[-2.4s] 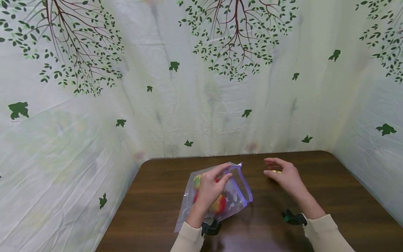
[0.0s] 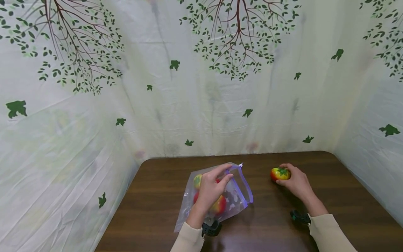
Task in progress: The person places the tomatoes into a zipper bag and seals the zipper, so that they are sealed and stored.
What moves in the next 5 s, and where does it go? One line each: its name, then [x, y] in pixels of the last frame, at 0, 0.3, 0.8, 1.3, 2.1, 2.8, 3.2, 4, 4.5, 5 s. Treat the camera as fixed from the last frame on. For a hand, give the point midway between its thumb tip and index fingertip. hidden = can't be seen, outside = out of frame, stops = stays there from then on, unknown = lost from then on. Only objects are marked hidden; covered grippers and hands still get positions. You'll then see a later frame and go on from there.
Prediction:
red and yellow tomato: [280, 175] [281, 174] [279, 174] [278, 176] [272, 174] [269, 171] [269, 171] [262, 172] [258, 174] [253, 176]
right hand: [272, 173] [272, 172] [272, 171] [270, 174] [264, 172] [261, 171] [261, 171] [254, 171] [249, 173] [245, 175]

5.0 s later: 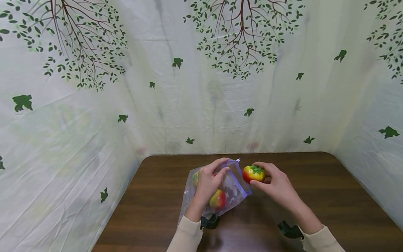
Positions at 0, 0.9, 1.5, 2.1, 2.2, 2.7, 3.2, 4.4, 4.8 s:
red and yellow tomato: [253, 174] [247, 177] [244, 180] [237, 183] [239, 204] stops
left hand: [223, 164] [223, 165] [224, 165] [225, 166] [225, 167] [225, 167] [226, 167] [237, 172] [239, 175]
right hand: [246, 173] [239, 177] [236, 178] [235, 180] [235, 180] [238, 178] [240, 178] [241, 168] [241, 168]

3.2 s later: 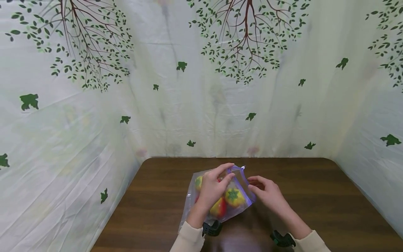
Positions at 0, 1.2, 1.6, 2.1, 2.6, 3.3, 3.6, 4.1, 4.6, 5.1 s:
left hand: [228, 170] [238, 175] [241, 179] [238, 168] [240, 165] [241, 164] [241, 165] [240, 165] [239, 164] [237, 164]
right hand: [241, 182] [242, 172] [243, 172] [242, 172] [241, 172] [241, 170] [242, 169] [241, 170] [241, 172] [239, 174]

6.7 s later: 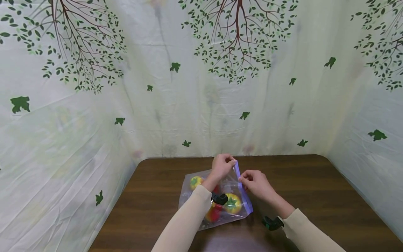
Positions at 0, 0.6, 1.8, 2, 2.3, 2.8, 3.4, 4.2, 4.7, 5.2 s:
right hand: [233, 180] [234, 183] [234, 189] [234, 189] [234, 191] [234, 193] [234, 195] [235, 200] [235, 204] [236, 207]

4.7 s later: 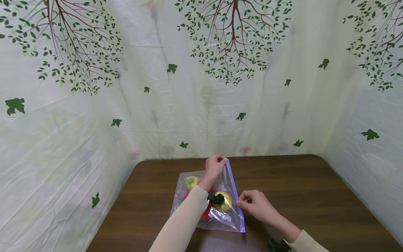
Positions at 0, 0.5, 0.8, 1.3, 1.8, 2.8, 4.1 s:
clear zipper bag with purple seal: [208, 198] [208, 198] [208, 198] [208, 197] [207, 196] [211, 195] [231, 203]
left hand: [221, 160] [220, 159] [220, 159] [219, 158] [219, 157] [221, 157] [234, 165]
right hand: [232, 204] [233, 207] [233, 209] [234, 212] [235, 216] [241, 222] [269, 229]

